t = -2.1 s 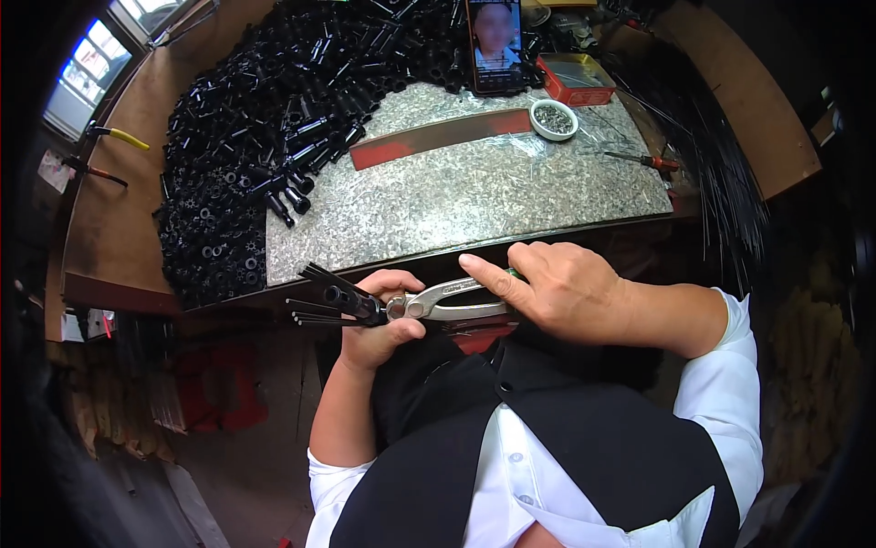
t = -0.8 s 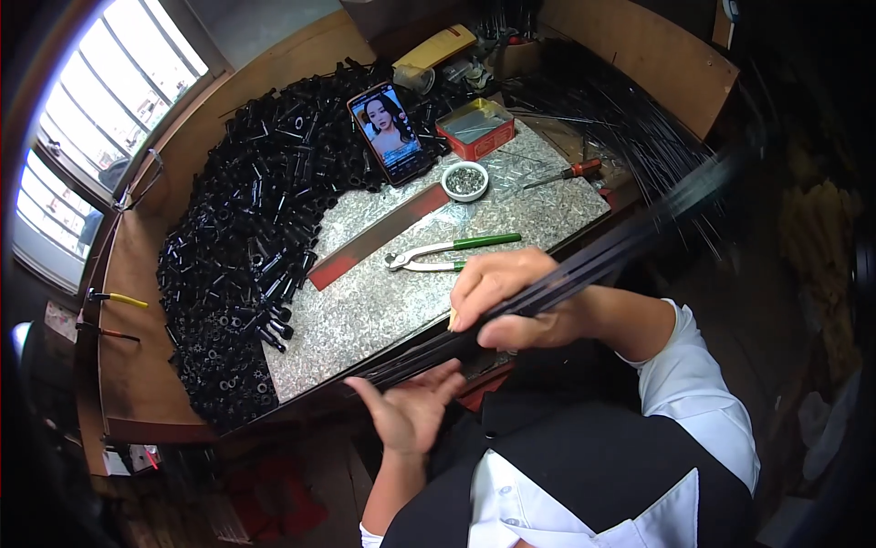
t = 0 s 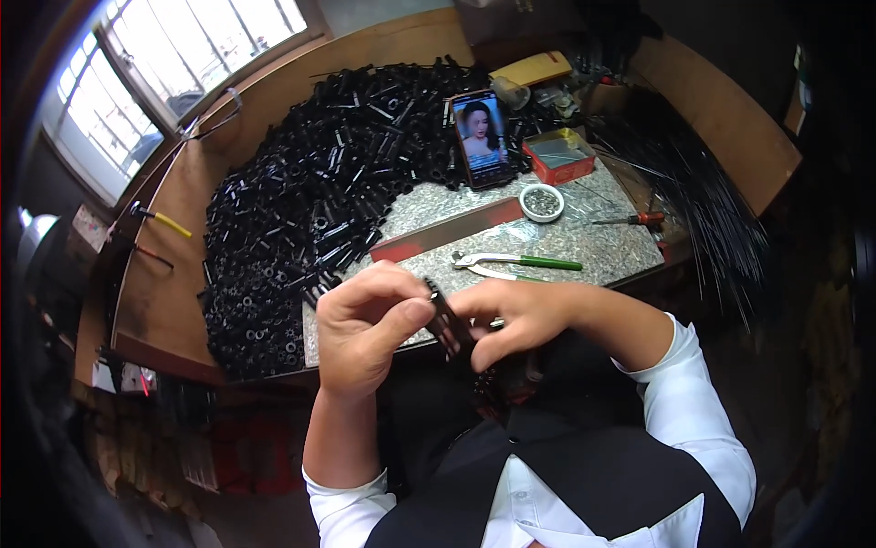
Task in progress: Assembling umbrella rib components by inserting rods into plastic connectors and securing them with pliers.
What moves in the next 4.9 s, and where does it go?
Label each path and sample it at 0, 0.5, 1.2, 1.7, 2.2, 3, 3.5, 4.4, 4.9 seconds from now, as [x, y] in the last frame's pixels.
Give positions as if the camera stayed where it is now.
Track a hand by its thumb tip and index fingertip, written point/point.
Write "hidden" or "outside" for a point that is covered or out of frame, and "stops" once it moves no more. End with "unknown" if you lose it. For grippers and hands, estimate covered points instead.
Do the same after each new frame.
black umbrella rib bundle with runner: [460, 340] [456, 310] [415, 302] [444, 289] [471, 285] [437, 298] [429, 304] [428, 300] [422, 304]
black plastic ring connector: hidden hidden hidden hidden [281, 267] [358, 242] [362, 247] [371, 259] [372, 263]
left hand: [427, 306]/[422, 295] [436, 267]/[431, 256] [369, 260]/[377, 255] [278, 304]/[268, 295] [287, 262]/[281, 256] [362, 254]/[357, 225] [365, 260]/[359, 232] [369, 273]/[368, 240] [376, 279]/[371, 251]
right hand: [467, 369]/[458, 348] [451, 303]/[461, 301] [406, 289]/[407, 281] [432, 266]/[440, 264] [462, 258]/[464, 255] [427, 275]/[426, 273] [418, 281]/[420, 283] [412, 285]/[404, 280] [406, 294]/[406, 292]

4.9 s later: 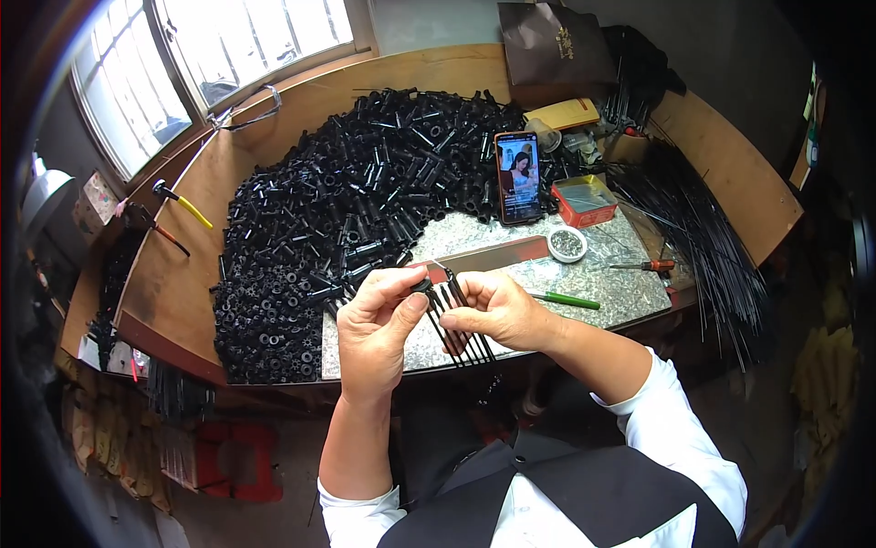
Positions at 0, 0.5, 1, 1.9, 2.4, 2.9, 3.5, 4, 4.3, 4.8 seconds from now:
black umbrella rib bundle with runner: [463, 329] [462, 330] [462, 342] [484, 341] [459, 351] [454, 356] [453, 349] [441, 338] [431, 344] [432, 352]
black plastic ring connector: [422, 285] [428, 287] [446, 300] [453, 276] [433, 305] [428, 320] [430, 326] [428, 319] [421, 327] [425, 338]
left hand: [423, 301]/[422, 274] [426, 299]/[428, 274] [438, 314]/[445, 284] [463, 297]/[442, 265] [454, 317]/[435, 296] [437, 327]/[424, 308] [448, 334]/[442, 314] [449, 319]/[428, 291] [442, 323]/[413, 287] [442, 329]/[420, 299]
right hand: [445, 318]/[444, 316] [449, 316]/[443, 321] [457, 330]/[446, 333] [458, 330]/[458, 318] [450, 339]/[452, 339] [449, 350]/[451, 348] [448, 360]/[462, 351] [447, 344]/[460, 339] [450, 357]/[465, 345] [492, 364]/[509, 352]

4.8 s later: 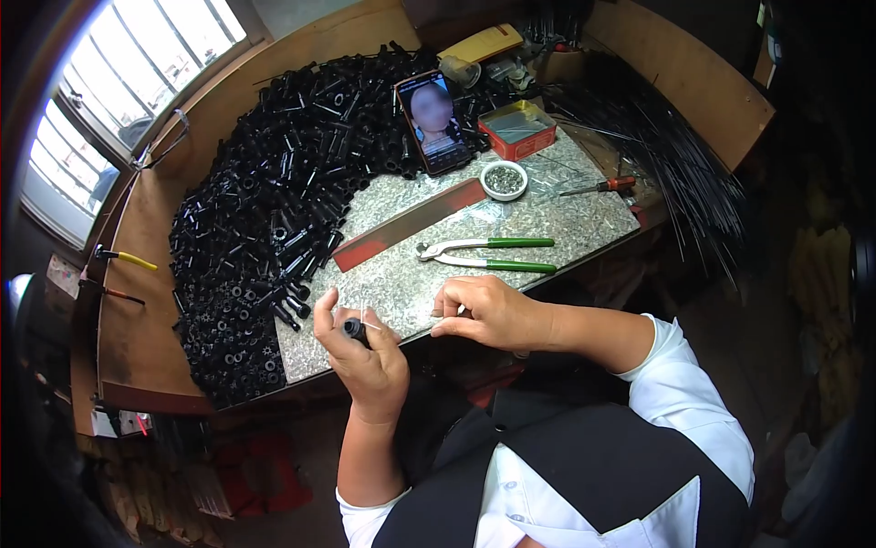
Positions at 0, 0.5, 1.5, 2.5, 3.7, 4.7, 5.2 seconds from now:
green-handled pliers: [486, 253] [485, 254] [460, 282] [473, 315] [461, 355] [465, 353] [473, 320]
black umbrella rib bundle with runner: [364, 340] [368, 349] [383, 371] [399, 366] [391, 374] [405, 369] [403, 364]
black plastic ring connector: [353, 327] [359, 341] [373, 364] [389, 362] [383, 370] [399, 365] [398, 359]
left hand: [370, 313]/[336, 289] [381, 324]/[375, 329] [423, 381]/[377, 323] [442, 347]/[405, 329] [422, 394]/[410, 351] [446, 383]/[421, 340] [447, 360]/[412, 330]
right hand: [440, 334]/[456, 317] [495, 274]/[508, 256] [490, 310]/[498, 302] [497, 307]/[513, 288] [501, 349]/[491, 324] [505, 359]/[479, 347] [502, 322]/[499, 307]

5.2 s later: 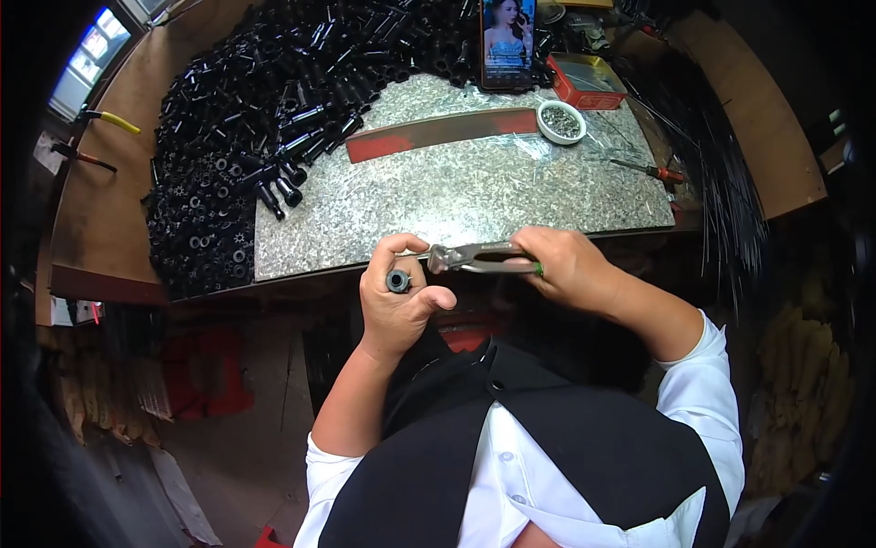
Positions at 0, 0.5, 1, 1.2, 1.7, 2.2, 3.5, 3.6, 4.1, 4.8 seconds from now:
green-handled pliers: [500, 258] [549, 110] [543, 114] [539, 116] [541, 107] [486, 228] [446, 288] [443, 287] [458, 266] [477, 277]
black umbrella rib bundle with runner: [402, 288] [382, 296] [383, 297] [387, 299] [388, 301] [422, 292] hidden hidden [361, 305] [376, 303]
black plastic ring connector: [397, 281] [367, 289] [369, 292] [373, 294] [376, 295] [417, 286] hidden hidden [348, 301] [366, 300]
left hand: [459, 297]/[421, 250] [420, 302]/[385, 241] [427, 298]/[384, 241] [433, 301]/[389, 244] [434, 303]/[392, 245] [485, 296]/[426, 235] [464, 322]/[408, 238] [461, 323]/[406, 238] [399, 329]/[361, 239] [444, 309]/[386, 252]
right hand: [518, 269]/[521, 252] [566, 127]/[570, 118] [560, 127]/[562, 120] [557, 128]/[557, 121] [553, 120]/[556, 115] [464, 256]/[460, 255] [424, 304]/[437, 282] [422, 304]/[436, 282] [472, 301]/[451, 256] [511, 277]/[469, 236]

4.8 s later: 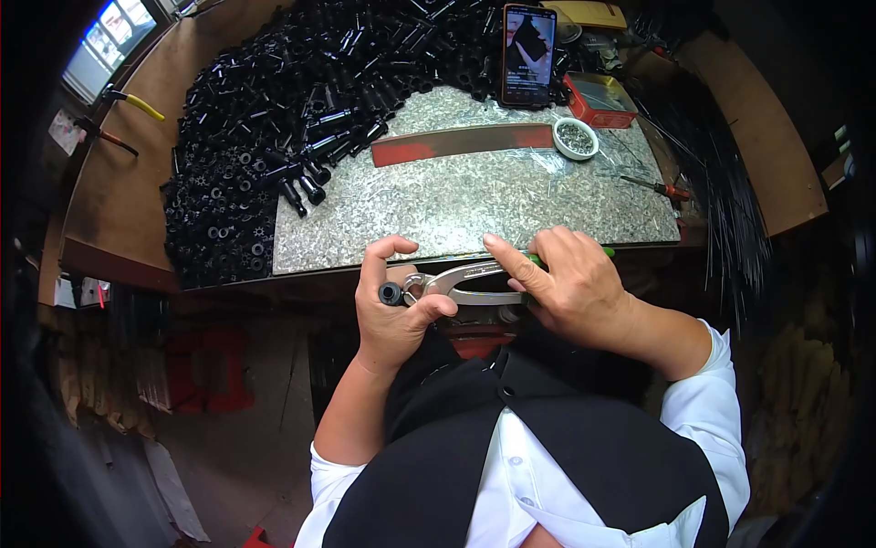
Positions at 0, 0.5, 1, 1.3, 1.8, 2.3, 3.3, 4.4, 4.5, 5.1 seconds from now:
green-handled pliers: [493, 281] [503, 290] [507, 300] [498, 304] [540, 222] [570, 196] stops
black umbrella rib bundle with runner: [398, 297] [402, 297] [407, 304] [399, 303] [139, 323] hidden hidden hidden hidden hidden
black umbrella rib bundle: hidden hidden hidden hidden hidden hidden [704, 167] [778, 158] [784, 156] [763, 95]
left hand: [464, 305]/[409, 249] [463, 316]/[411, 241] [463, 301]/[424, 250] [448, 291]/[408, 243] [70, 389]/[94, 267] [106, 322]/[149, 277] [338, 320]/[326, 311] [336, 334]/[325, 321] [336, 333]/[325, 321] [368, 300]/[360, 295]
right hand: [527, 280]/[491, 237] [526, 297]/[490, 245] [544, 302]/[504, 259] [526, 319]/[492, 263] [538, 254]/[535, 197] [701, 172]/[705, 158] [681, 165]/[697, 164] [784, 169]/[781, 171] [793, 169]/[791, 170] [771, 115]/[771, 110]

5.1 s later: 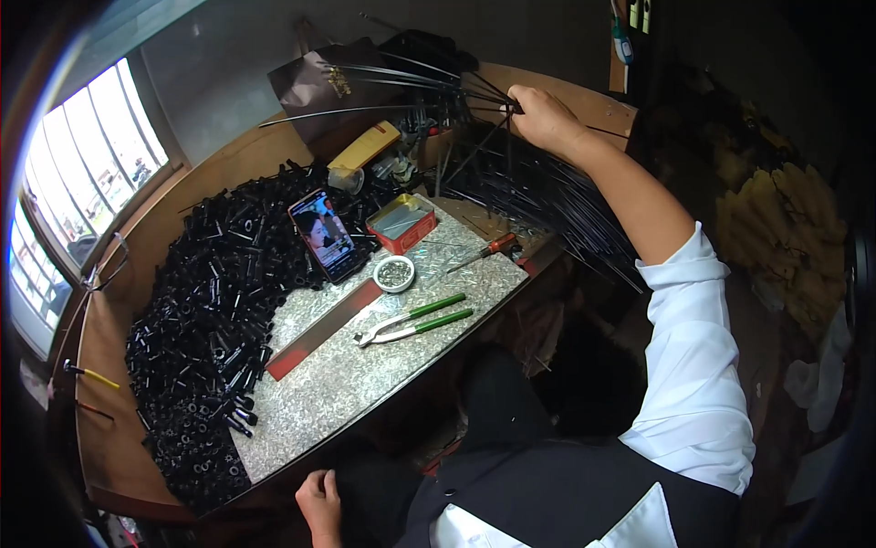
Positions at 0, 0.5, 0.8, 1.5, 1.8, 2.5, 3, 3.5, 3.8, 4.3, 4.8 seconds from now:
black umbrella rib bundle: [500, 103] [334, 242] [279, 300] [287, 372] [288, 329] [340, 393] [349, 385] [344, 376] [340, 371] stops
left hand: [332, 474]/[325, 472] [354, 345]/[246, 312] [343, 340]/[277, 296] [205, 331]/[202, 330] [220, 278]/[221, 272] [384, 440]/[360, 382] [390, 417]/[353, 370] stops
right hand: [515, 111]/[516, 105] [369, 243]/[359, 227] [294, 294]/[290, 286] [346, 407]/[365, 392] [333, 360]/[359, 373] [412, 429]/[417, 430] [408, 415]/[402, 406] [439, 420]/[424, 409] [409, 324]/[398, 314] [414, 223]/[408, 215] [415, 216]/[413, 213]

